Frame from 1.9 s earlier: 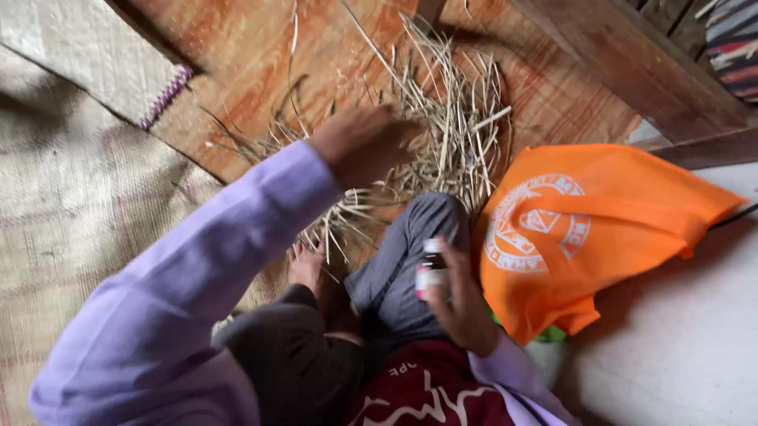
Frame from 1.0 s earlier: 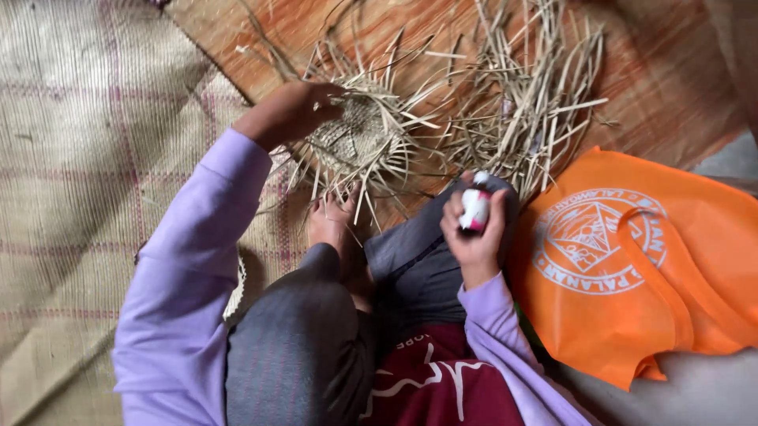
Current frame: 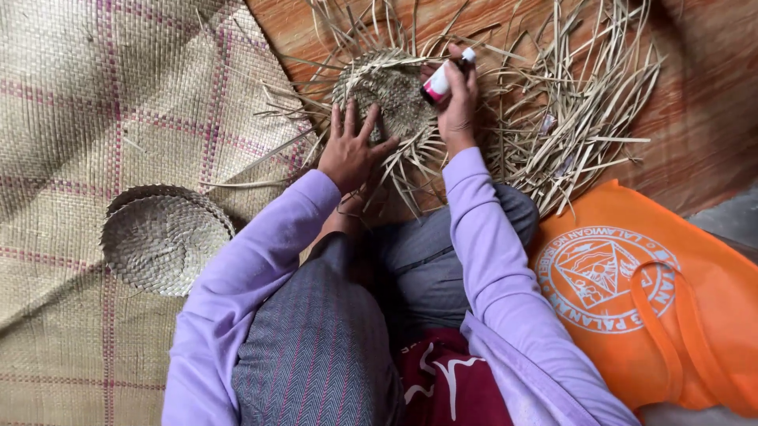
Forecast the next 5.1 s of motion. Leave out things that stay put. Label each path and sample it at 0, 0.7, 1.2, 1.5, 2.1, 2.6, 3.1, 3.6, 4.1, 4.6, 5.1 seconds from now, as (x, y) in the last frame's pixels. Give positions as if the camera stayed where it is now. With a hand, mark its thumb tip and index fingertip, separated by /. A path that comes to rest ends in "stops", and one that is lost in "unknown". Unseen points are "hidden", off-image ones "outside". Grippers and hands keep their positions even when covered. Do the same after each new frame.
small brown bottle with white cap and pink-white label: (444, 78) (407, 104) (411, 108) (402, 98) (439, 108) (532, 103) (388, 178) (391, 121) (436, 82) (436, 102) (435, 85)
unfinished woven basket with loose strands: (386, 99) (380, 98) (382, 96) (380, 91) (368, 131) (364, 122) (362, 107) (364, 103) (371, 112) stops
left hand: (379, 159)/(399, 135) (384, 154)/(395, 137) (388, 144)/(392, 114) (391, 138)/(393, 117) (342, 120)/(342, 116) (311, 95)/(302, 87) (396, 114)/(370, 72) (392, 110)/(375, 72) (405, 118)/(378, 83) (404, 116)/(388, 61) (396, 109)/(390, 72)
right hand: (447, 66)/(451, 46) (397, 116)/(419, 63) (407, 126)/(413, 79) (393, 119)/(402, 69) (441, 118)/(462, 56) (568, 94)/(559, 36) (377, 206)/(354, 148) (371, 121)/(379, 86) (434, 67)/(435, 38) (430, 101)/(415, 52) (435, 68)/(433, 36)

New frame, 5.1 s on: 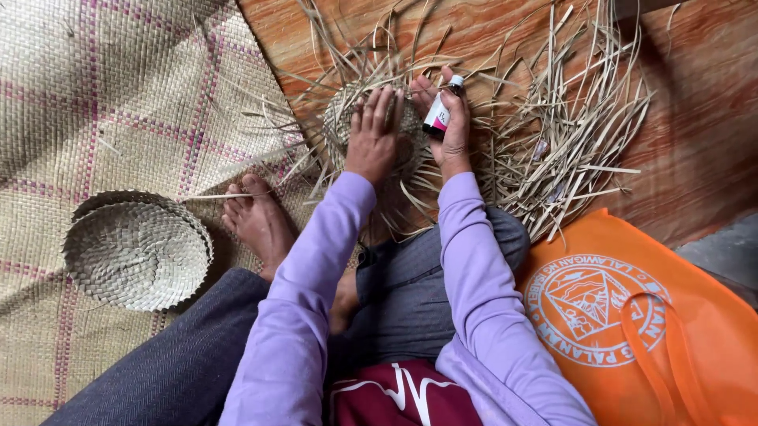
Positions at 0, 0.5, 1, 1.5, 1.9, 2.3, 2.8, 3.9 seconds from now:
small brown bottle with white cap and pink-white label: (442, 110) (432, 112) (423, 100) (462, 85) (495, 162) (445, 143) (402, 126) (411, 119)
left hand: (400, 129)/(401, 93) (413, 136)/(381, 100) (416, 143)/(388, 102) (417, 146)/(382, 103) (406, 139)/(384, 101) (388, 142)/(378, 108) (408, 153)/(368, 105) (413, 159)/(368, 110)
right hand: (444, 94)/(444, 66) (429, 103)/(450, 68) (414, 84)/(421, 72) (477, 54)/(485, 35) (526, 147)/(544, 129) (360, 171)/(361, 160) (393, 111)/(397, 94) (408, 99)/(417, 82)

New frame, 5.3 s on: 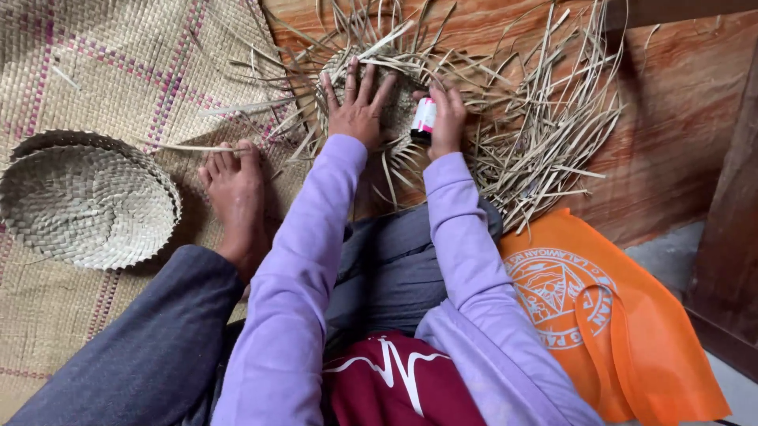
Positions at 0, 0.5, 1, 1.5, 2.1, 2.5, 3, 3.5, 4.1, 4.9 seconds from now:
small brown bottle with white cap and pink-white label: (425, 116) (407, 100) (420, 102) (421, 63) (449, 68) (424, 147) (441, 117) (439, 116) (437, 116) (421, 120)
left hand: (392, 134)/(391, 73) (396, 124)/(383, 65) (398, 135)/(384, 64) (399, 137)/(381, 65) (398, 138)/(377, 66) (408, 130)/(376, 69) (403, 110)/(375, 65) (399, 106)/(373, 66) (399, 112)/(374, 67) (403, 116)/(385, 65)
right hand: (433, 91)/(435, 72) (397, 93)/(403, 76) (420, 83)/(429, 68) (426, 40)/(435, 23) (465, 36)/(474, 16) (411, 129)/(398, 110) (439, 93)/(436, 74) (438, 88)/(435, 73) (437, 88)/(434, 72) (406, 101)/(389, 81)

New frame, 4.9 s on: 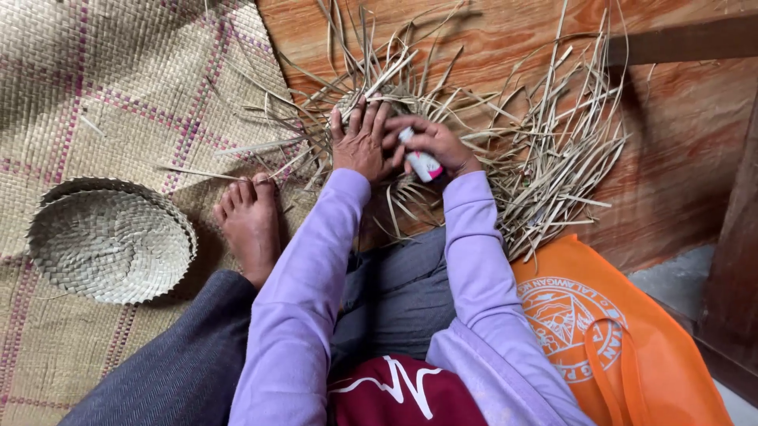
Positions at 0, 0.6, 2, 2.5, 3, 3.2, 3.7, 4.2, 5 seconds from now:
small brown bottle with white cap and pink-white label: (420, 157) (433, 96) (404, 79) (404, 136) (392, 94) (403, 142) (410, 130) (410, 112) (395, 112)
right hand: (406, 141)/(389, 121) (443, 63)/(435, 39) (406, 51)/(407, 40) (414, 114)/(414, 103) (398, 70)/(398, 58) (409, 122)/(409, 113) (418, 111)/(420, 102) (419, 87)/(421, 76) (402, 91)/(401, 78)

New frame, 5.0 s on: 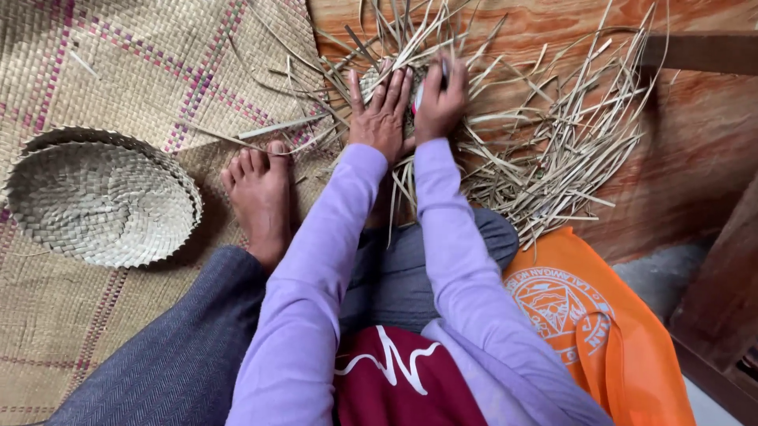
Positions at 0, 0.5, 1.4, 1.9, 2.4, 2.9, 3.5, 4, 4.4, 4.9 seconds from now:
small brown bottle with white cap and pink-white label: (428, 89) (434, 99) (452, 95) (446, 76) (440, 53) (430, 60) (425, 76) (435, 101) (438, 103) (428, 100)
right hand: (439, 66)/(440, 51) (444, 75)/(446, 62) (467, 67)/(469, 59) (459, 48)/(460, 34) (444, 26)/(444, 15) (437, 30)/(439, 16) (432, 45)/(433, 35) (458, 67)/(458, 56) (461, 71)/(456, 61) (441, 73)/(441, 60)

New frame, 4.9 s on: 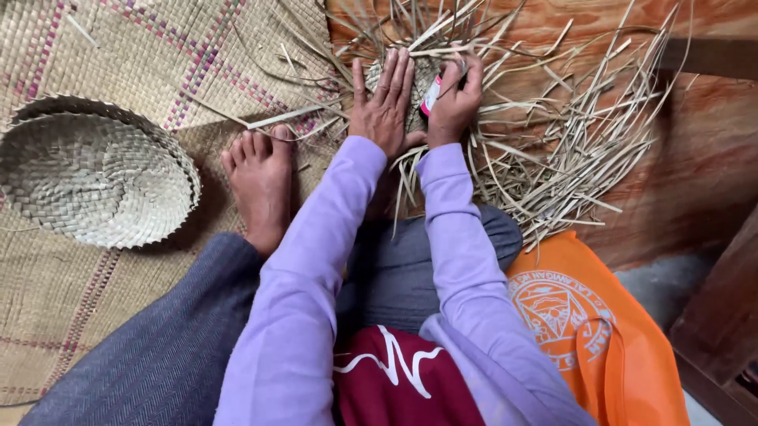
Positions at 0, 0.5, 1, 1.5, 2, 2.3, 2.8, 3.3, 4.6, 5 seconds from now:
small brown bottle with white cap and pink-white label: (439, 92) (440, 60) (440, 54) (442, 53) (443, 52) (431, 104) (432, 100) (439, 106) (449, 57) (459, 154)
left hand: (430, 134)/(411, 60) (428, 130)/(408, 64) (417, 112)/(406, 63) (405, 107)/(409, 61) (400, 101)/(409, 60) (422, 118)/(407, 58) (406, 98)/(410, 51) (423, 124)/(405, 56) (434, 129)/(408, 59) (435, 136)/(403, 61)
right hand: (454, 65)/(456, 51) (452, 26)/(451, 15) (451, 20)/(451, 9) (456, 20)/(457, 5) (453, 19)/(457, 6) (440, 76)/(443, 65) (441, 72)/(446, 63) (448, 79)/(450, 70) (463, 17)/(464, 6) (482, 108)/(459, 115)

